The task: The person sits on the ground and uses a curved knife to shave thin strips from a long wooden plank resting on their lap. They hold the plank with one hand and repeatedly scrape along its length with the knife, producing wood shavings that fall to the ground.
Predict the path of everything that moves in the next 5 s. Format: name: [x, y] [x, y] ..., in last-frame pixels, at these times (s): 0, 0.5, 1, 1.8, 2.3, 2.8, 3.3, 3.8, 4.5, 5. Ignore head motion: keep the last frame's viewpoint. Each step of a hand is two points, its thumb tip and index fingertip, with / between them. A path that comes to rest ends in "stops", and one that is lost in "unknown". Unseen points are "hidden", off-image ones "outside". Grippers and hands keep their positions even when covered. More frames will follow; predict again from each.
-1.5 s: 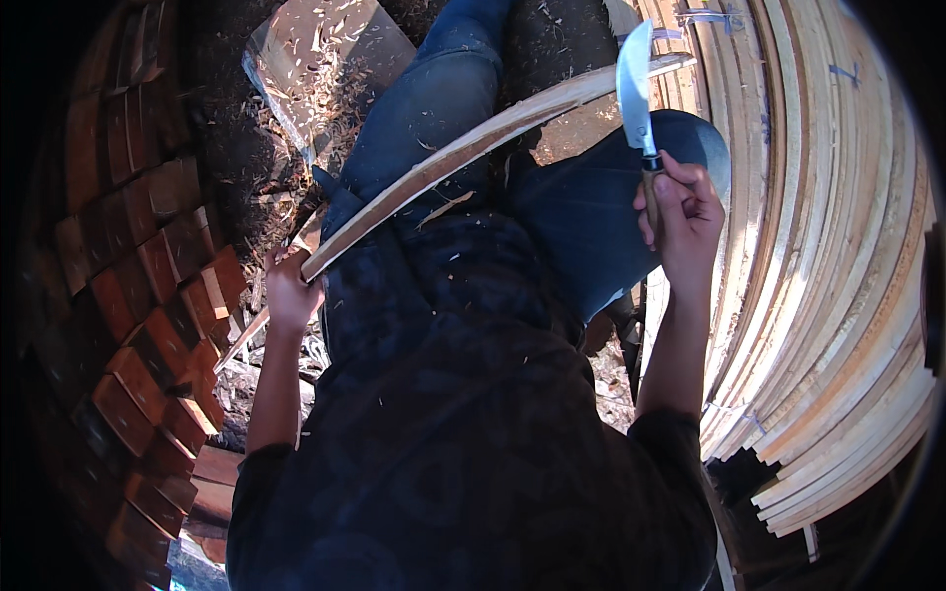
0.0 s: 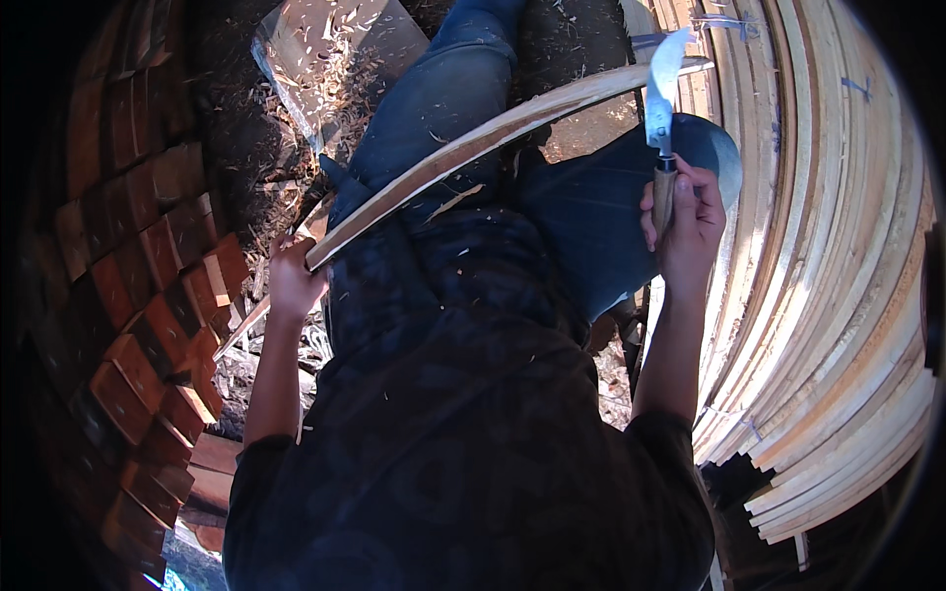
curved knife with wooden handle: [659, 133] [659, 127] [682, 117] [704, 131] [588, 140] [582, 145] [563, 143] [576, 160] [627, 110] [620, 104]
left hand: [324, 267]/[315, 250] [323, 266]/[316, 253] [321, 266]/[317, 254] [319, 270]/[318, 257] [321, 269]/[320, 267] [320, 269]/[322, 263] [323, 271]/[318, 271] [323, 271]/[318, 265] stops
right hand: [670, 179]/[653, 161] [679, 169]/[668, 152] [695, 159]/[685, 142] [675, 175]/[702, 152] [612, 189]/[624, 150] [618, 181]/[631, 143] [614, 168]/[625, 131] [621, 184]/[631, 146] [630, 163]/[639, 132] [624, 152]/[633, 117]

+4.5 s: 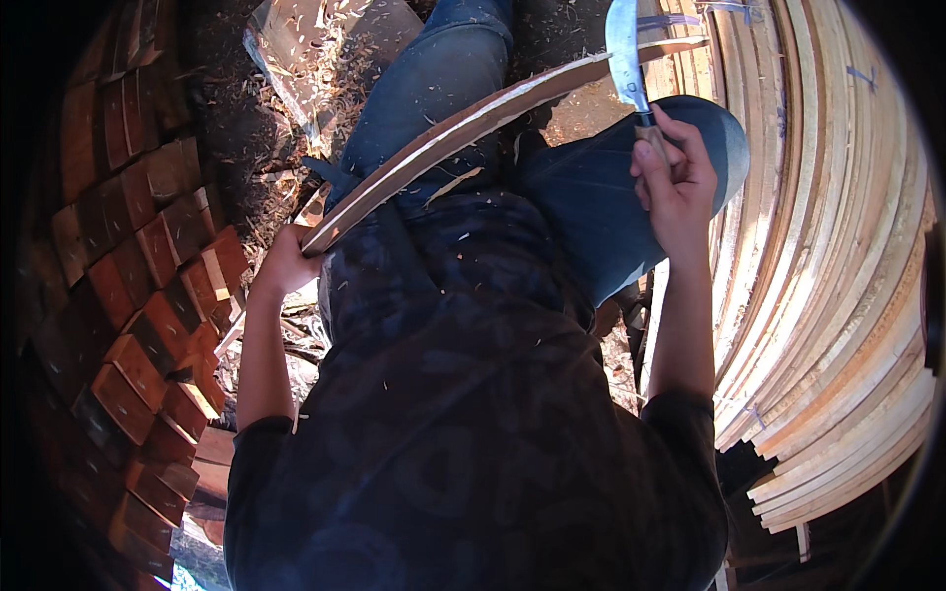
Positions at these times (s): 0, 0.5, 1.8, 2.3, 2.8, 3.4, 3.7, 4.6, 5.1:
curved knife with wooden handle: [634, 92] [626, 86] [554, 154] [569, 133] [560, 136] [567, 114] [522, 158] [511, 147] [570, 117]
right hand: [638, 146]/[647, 115] [631, 135]/[640, 99] [590, 181]/[589, 142] [596, 176]/[602, 137] [593, 177]/[598, 141] [572, 170]/[581, 138] [547, 210]/[546, 174] [543, 190]/[544, 158] [561, 181]/[562, 150]

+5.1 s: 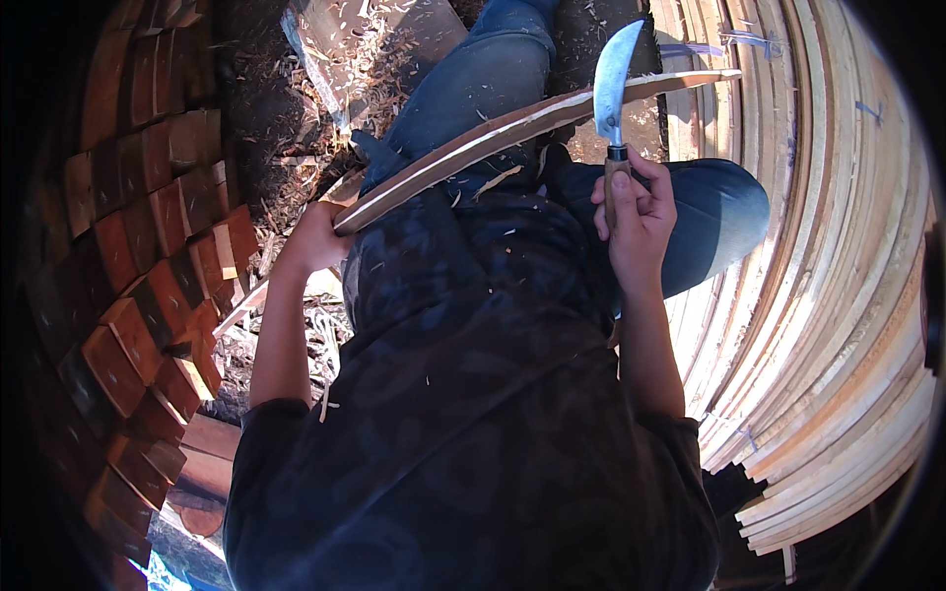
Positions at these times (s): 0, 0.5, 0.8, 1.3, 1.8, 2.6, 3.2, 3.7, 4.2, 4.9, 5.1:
curved knife with wooden handle: [610, 127] [573, 147] [541, 163] [621, 125] [553, 157] [595, 128] [541, 149] [521, 171] [564, 135] [516, 180] [659, 103]
long wooden plank with tapered tip: [486, 139] [486, 141] [486, 142] [487, 140] [485, 140] [486, 142] [484, 141] [489, 136] [503, 114] [512, 98] [515, 103]
left hand: [349, 239]/[348, 234] [349, 242]/[351, 232] [350, 241]/[351, 230] [349, 240]/[351, 232] [348, 240]/[351, 230] [350, 240]/[350, 231] [348, 241]/[351, 232] [352, 239]/[356, 225] [368, 223]/[367, 207] [390, 200]/[385, 191] [393, 203]/[385, 193]
right hand: [599, 185]/[600, 157] [603, 186]/[584, 163] [559, 210]/[558, 182] [628, 174]/[622, 148] [588, 189]/[571, 166] [584, 179]/[577, 150] [565, 177]/[553, 158] [554, 198]/[533, 181] [594, 170]/[591, 143] [565, 201]/[560, 179] [635, 155]/[635, 129]

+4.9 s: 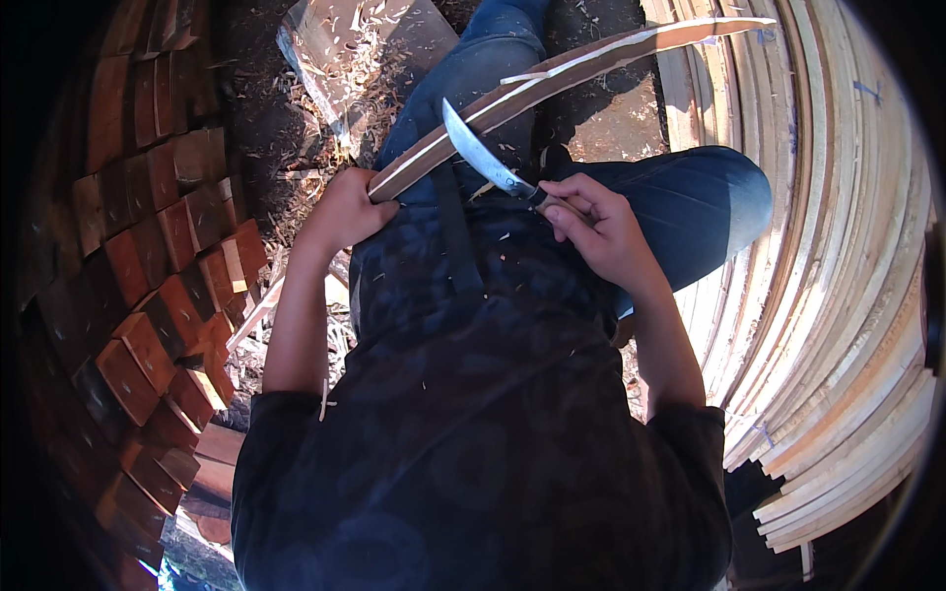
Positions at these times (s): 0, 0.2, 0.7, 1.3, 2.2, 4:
curved knife with wooden handle: [511, 182] [650, 97] [579, 120] [618, 98] [564, 123] [626, 74]
left hand: [391, 207]/[386, 198] [394, 210]/[386, 200] [393, 212]/[389, 198] [395, 210]/[391, 198] [392, 210]/[387, 188] [351, 226]/[351, 204]
right hand: [561, 201]/[555, 179] [629, 152]/[627, 125] [607, 163]/[604, 140] [636, 142]/[630, 121] [589, 158]/[579, 143] [636, 116]/[634, 97]

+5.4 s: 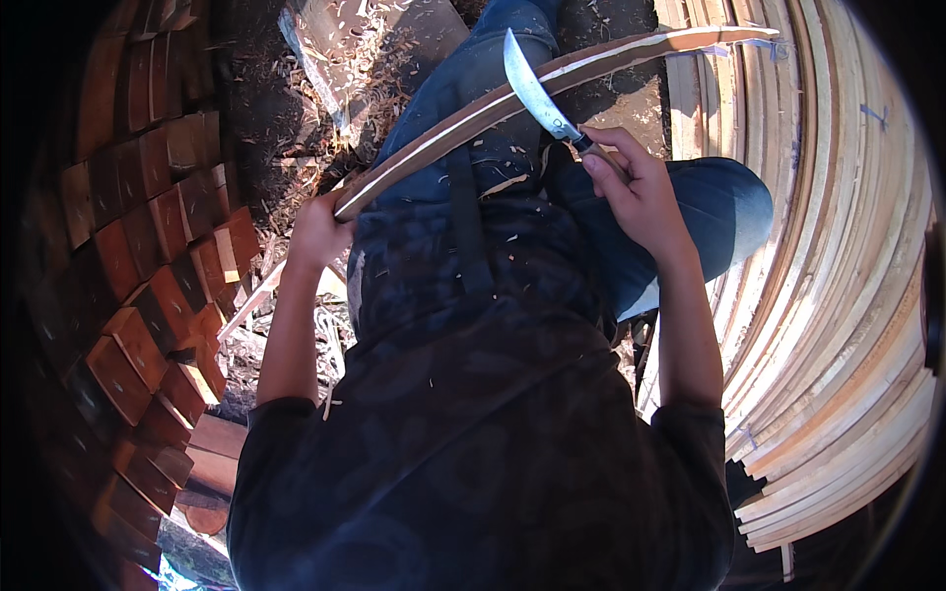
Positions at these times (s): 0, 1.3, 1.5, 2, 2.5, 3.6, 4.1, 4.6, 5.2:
curved knife with wooden handle: [560, 126] [584, 101] [625, 74] [692, 80] [693, 75] [589, 99] [595, 107] [615, 102] [617, 93]
long wooden plank with tapered tip: [504, 102] [514, 86] [514, 85] [515, 89] [515, 86] [513, 93] stops
left hand: [348, 220]/[349, 196] [361, 199]/[367, 179] [360, 199]/[367, 181] [358, 201]/[365, 183] [358, 202]/[366, 183] [362, 201]/[371, 180] [357, 196]/[374, 171] [361, 198]/[373, 166] [364, 205]/[375, 165]
right hand: [585, 157]/[580, 129] [605, 147]/[609, 118] [621, 132]/[624, 105] [674, 138]/[688, 107] [682, 127]/[692, 102] [619, 137]/[625, 103] [612, 160]/[616, 126] [627, 155]/[635, 122] [641, 136]/[647, 106]

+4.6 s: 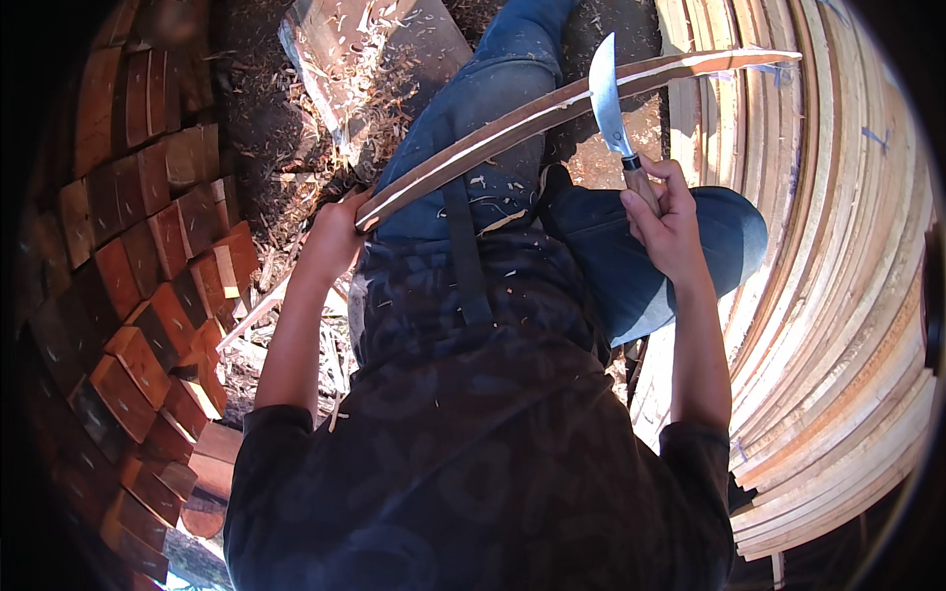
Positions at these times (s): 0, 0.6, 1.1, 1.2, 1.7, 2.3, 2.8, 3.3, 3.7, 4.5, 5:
curved knife with wooden handle: [616, 139] [619, 132] [525, 190] [570, 157] [575, 145] [719, 117] [687, 109] [679, 101] [638, 130] [685, 104] [700, 95]
long wooden plank with tapered tip: [517, 126] [515, 127] [509, 128] [510, 131] [508, 128] [525, 115] [530, 111] [527, 116] [523, 118] stops
left hand: [361, 225]/[374, 193] [365, 232]/[376, 192] [361, 231]/[372, 192] [364, 222]/[367, 200] [349, 257]/[345, 243] [353, 231]/[362, 212] [360, 227]/[365, 218] [359, 228]/[362, 222] [359, 228]/[362, 222] [362, 227]/[367, 215] [362, 225]/[365, 212]
right hand: [626, 194]/[635, 160] [640, 177]/[648, 146] [564, 227]/[558, 193] [597, 209]/[597, 175] [614, 183]/[618, 149] [701, 166]/[723, 138] [679, 160]/[691, 133] [669, 154]/[678, 126] [653, 179]/[657, 147] [684, 152]/[686, 124] [688, 146]/[698, 121]

